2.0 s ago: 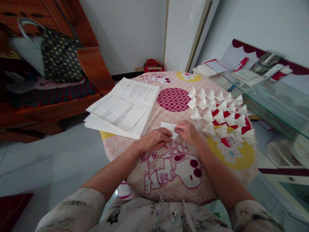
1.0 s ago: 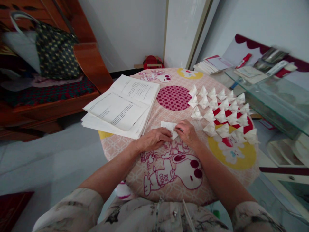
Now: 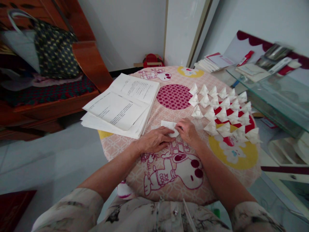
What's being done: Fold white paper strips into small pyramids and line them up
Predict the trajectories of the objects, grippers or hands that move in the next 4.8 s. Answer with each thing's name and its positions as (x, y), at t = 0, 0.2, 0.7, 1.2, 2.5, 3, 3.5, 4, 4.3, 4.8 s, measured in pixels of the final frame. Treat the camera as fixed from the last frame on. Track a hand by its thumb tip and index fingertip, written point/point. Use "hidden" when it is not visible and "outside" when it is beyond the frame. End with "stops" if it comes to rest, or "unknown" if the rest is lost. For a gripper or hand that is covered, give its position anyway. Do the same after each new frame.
left hand: (168, 144)/(176, 142) (168, 144)/(176, 143) (168, 146)/(176, 142) (168, 146)/(178, 137) (168, 145)/(177, 138) (169, 145)/(177, 137) (169, 144)/(177, 137) (172, 141)/(177, 136) (173, 140)/(176, 137) (172, 136)/(176, 134)
right hand: (176, 127)/(177, 131) (176, 127)/(176, 131) (178, 127)/(177, 131) (177, 127)/(177, 131) (179, 134)/(179, 135) (184, 130)/(184, 131) (185, 128)/(181, 129) (199, 133)/(195, 133) (220, 158)/(218, 160) (182, 135)/(176, 133)

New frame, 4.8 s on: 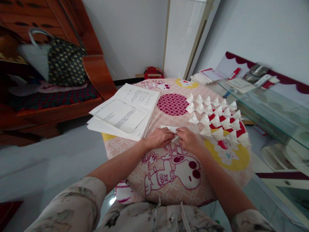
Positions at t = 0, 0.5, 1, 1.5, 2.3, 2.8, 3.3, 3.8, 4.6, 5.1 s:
white folded paper piece: (173, 131) (174, 130) (174, 138) (172, 142) (172, 146) (172, 143) (172, 143) (173, 143) (180, 137) (174, 126)
left hand: (171, 140)/(174, 138) (171, 138)/(174, 137) (177, 131)/(175, 131) (176, 131)/(172, 132) (174, 134)/(172, 136) (173, 132)/(169, 134) (174, 132)/(171, 132) (176, 133)/(171, 135) (172, 129)/(172, 127) (168, 124)/(170, 126)
right hand: (181, 139)/(174, 137) (179, 137)/(173, 136) (177, 132)/(184, 138) (175, 135)/(183, 141) (174, 138)/(181, 143) (178, 137)/(180, 142) (175, 136)/(180, 141) (175, 132)/(182, 138) (186, 127)/(191, 134) (180, 131)/(174, 131)

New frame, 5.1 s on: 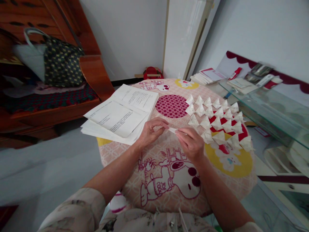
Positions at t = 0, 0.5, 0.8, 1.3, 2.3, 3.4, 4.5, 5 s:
white folded paper piece: (173, 130) (170, 141) (172, 141) (173, 141) (173, 141) (176, 141) (173, 139) (172, 139)
left hand: (166, 128)/(168, 129) (167, 138)/(169, 133) (168, 143)/(171, 135) (168, 143)/(172, 133) (167, 140)/(172, 134) (171, 148)/(174, 146) (169, 150)/(174, 148) unknown
right hand: (179, 135)/(173, 136) (170, 149)/(172, 152) (174, 146)/(174, 137) (175, 145)/(175, 135) (183, 140)/(179, 139) (186, 141)/(183, 136) (178, 139)/(178, 143) (177, 142)/(175, 147)

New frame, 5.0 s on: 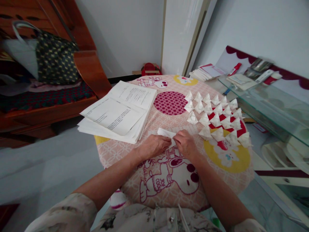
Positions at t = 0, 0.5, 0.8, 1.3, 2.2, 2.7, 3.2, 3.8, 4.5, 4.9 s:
right hand: (175, 139)/(173, 144) (174, 141)/(172, 145) (173, 142)/(171, 145) (174, 143)/(170, 146) (171, 138)/(171, 139) (186, 143)/(186, 143) (172, 140)/(172, 141) (173, 141)/(173, 141) (182, 132)/(179, 133) (180, 140)/(177, 144)

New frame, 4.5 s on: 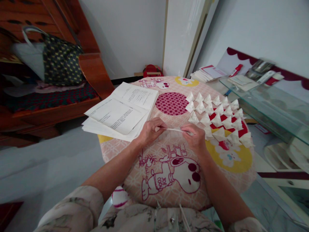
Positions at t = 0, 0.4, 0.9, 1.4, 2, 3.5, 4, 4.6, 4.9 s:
left hand: (164, 129)/(165, 130) (158, 137)/(164, 138) (166, 138)/(167, 140) (162, 134)/(160, 137) (161, 134)/(158, 136) (161, 133)/(157, 135) (166, 139)/(171, 138) (165, 142)/(174, 139) (165, 142)/(174, 139)
right hand: (184, 132)/(180, 133) (181, 140)/(178, 144) (178, 140)/(177, 145) (181, 138)/(181, 142) (181, 135)/(183, 139) (181, 137)/(183, 141) (181, 137)/(184, 140) (182, 136)/(184, 139) (179, 135)/(177, 137)

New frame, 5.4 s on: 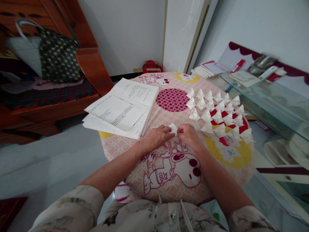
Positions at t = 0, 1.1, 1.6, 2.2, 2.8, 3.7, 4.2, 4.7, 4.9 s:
white folded paper piece: (173, 129) (170, 129) (171, 129) (174, 129) (176, 119) (173, 112) stops
left hand: (166, 138)/(174, 135) (159, 133)/(165, 136) (157, 133)/(162, 136) (165, 131)/(165, 129) (167, 120)/(169, 114) (169, 112)/(167, 111) (168, 114)/(168, 112) (169, 114)/(169, 112) (169, 111)/(168, 112)
right hand: (180, 135)/(177, 136) (167, 132)/(170, 133) (177, 132)/(174, 133) (180, 134)/(180, 130) (175, 122)/(177, 124) (174, 114)/(173, 118) (172, 115)/(172, 123) (173, 114)/(172, 120) (174, 115)/(171, 120)

